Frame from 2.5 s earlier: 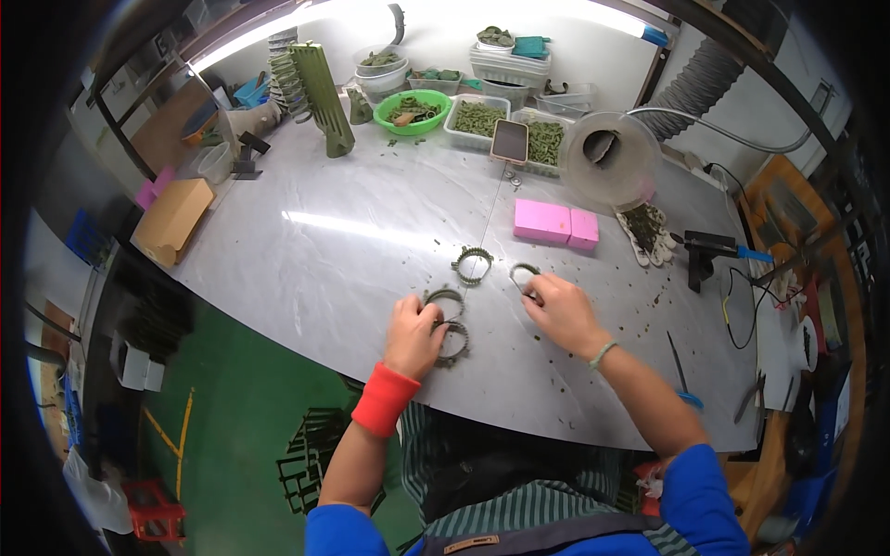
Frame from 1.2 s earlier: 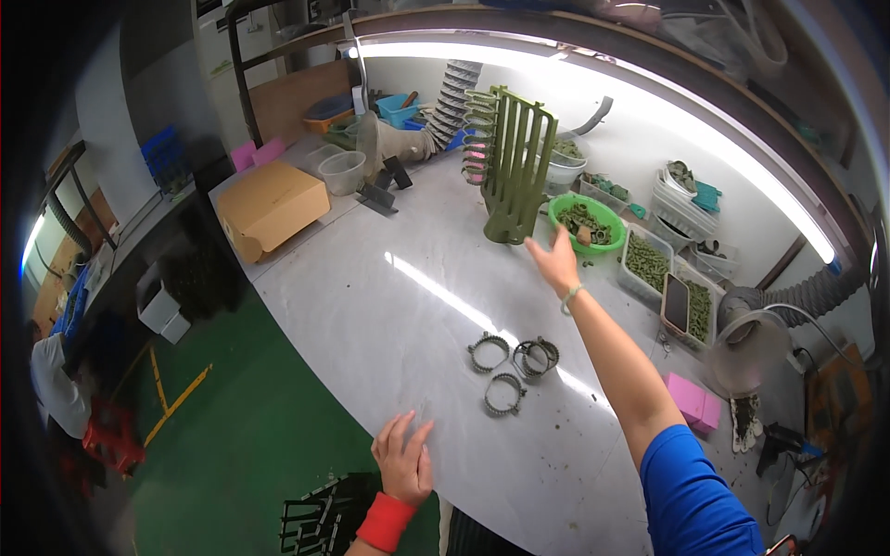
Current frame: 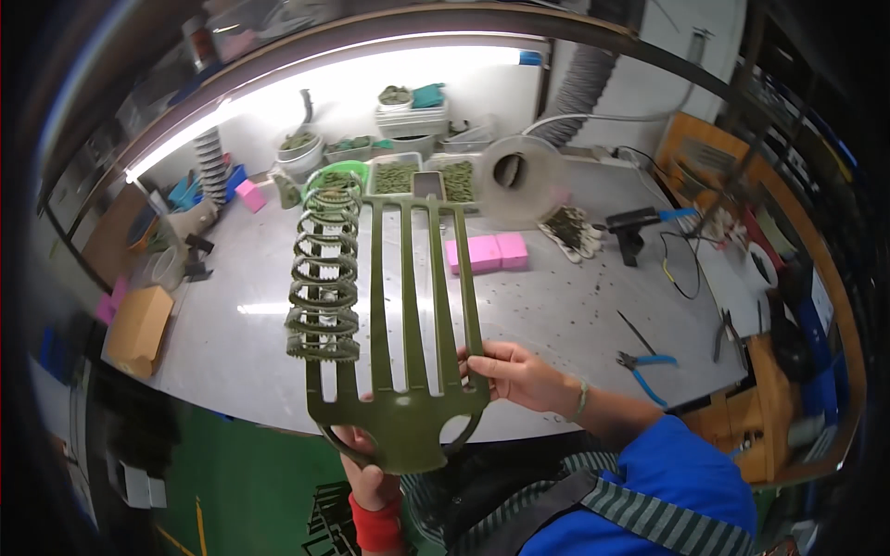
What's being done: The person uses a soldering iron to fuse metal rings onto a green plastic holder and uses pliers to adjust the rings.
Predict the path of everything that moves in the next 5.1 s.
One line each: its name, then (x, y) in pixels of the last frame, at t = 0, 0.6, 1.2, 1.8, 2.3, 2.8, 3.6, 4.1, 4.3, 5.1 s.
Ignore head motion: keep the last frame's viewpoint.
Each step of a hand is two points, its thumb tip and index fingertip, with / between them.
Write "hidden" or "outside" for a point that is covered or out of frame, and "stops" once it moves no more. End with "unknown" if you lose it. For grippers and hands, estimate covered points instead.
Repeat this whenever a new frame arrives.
green slotted plastic holder: (400, 334) (555, 326) (534, 315) (384, 353) (386, 353) (410, 354) (430, 356) (520, 316) (522, 301) (516, 300)
long pink block: (473, 254) (473, 254) (473, 254) (465, 256) (468, 241) (469, 240) (482, 241) stops
small pink block: (512, 250) (512, 250) (512, 250) (512, 250) (512, 250) (513, 249) (519, 224) stops
left hand: (366, 462)/(332, 394) (564, 467)/(555, 385) (571, 414)/(566, 356) (472, 485)/(422, 417) (475, 492)/(426, 426) (491, 494)/(448, 425) (511, 480)/(473, 412) (585, 406)/(582, 350) (587, 379)/(580, 327) (575, 375)/(566, 325)
right hand: (471, 354)/(449, 355) (560, 399)/(545, 389) (631, 357)/(626, 352) (474, 271)/(470, 243) (471, 240)/(470, 218) (515, 259)/(515, 232) (501, 247)/(497, 228) (602, 287)/(598, 274) (645, 335)/(640, 326) (711, 352)/(720, 346)

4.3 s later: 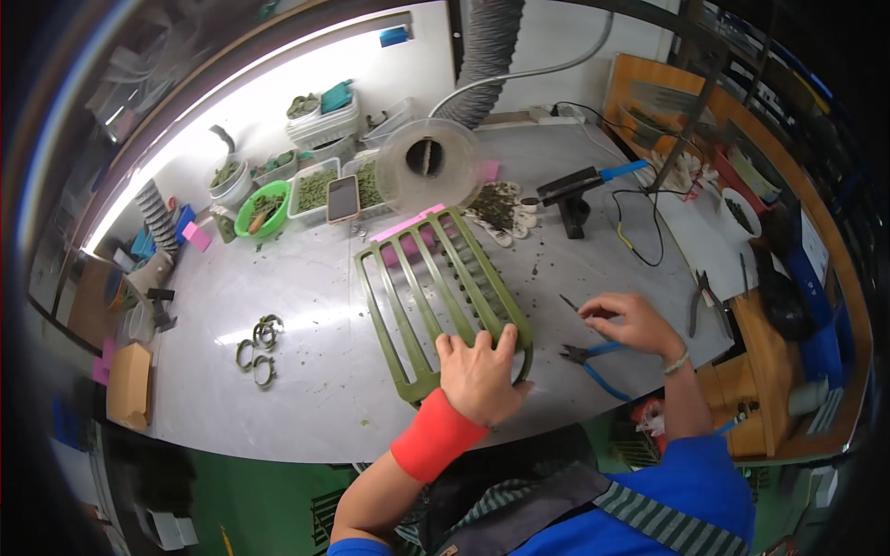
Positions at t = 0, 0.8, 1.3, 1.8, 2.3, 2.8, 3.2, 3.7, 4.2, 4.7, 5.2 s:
small pink block: (488, 171) (488, 171) (488, 171) (488, 171) (492, 166) (582, 249) (505, 406) stops
left hand: (522, 384)/(507, 328) (513, 377)/(497, 323) (510, 376)/(496, 323) (517, 380)/(506, 329) (521, 382)/(512, 337) (519, 380)/(507, 324) (524, 370)/(502, 322) (519, 356)/(504, 312) (256, 345)/(254, 337) (286, 347)/(282, 332) (283, 337)/(279, 334)
right hand: (591, 325)/(585, 313) (685, 324)/(696, 316) (661, 315)/(662, 312) (554, 159)/(557, 154) (505, 176)/(484, 174) (620, 271)/(584, 238) (515, 416)/(505, 381) (652, 158)/(648, 159) (654, 156)/(646, 154) (661, 179)/(650, 177) (654, 187)/(645, 187)

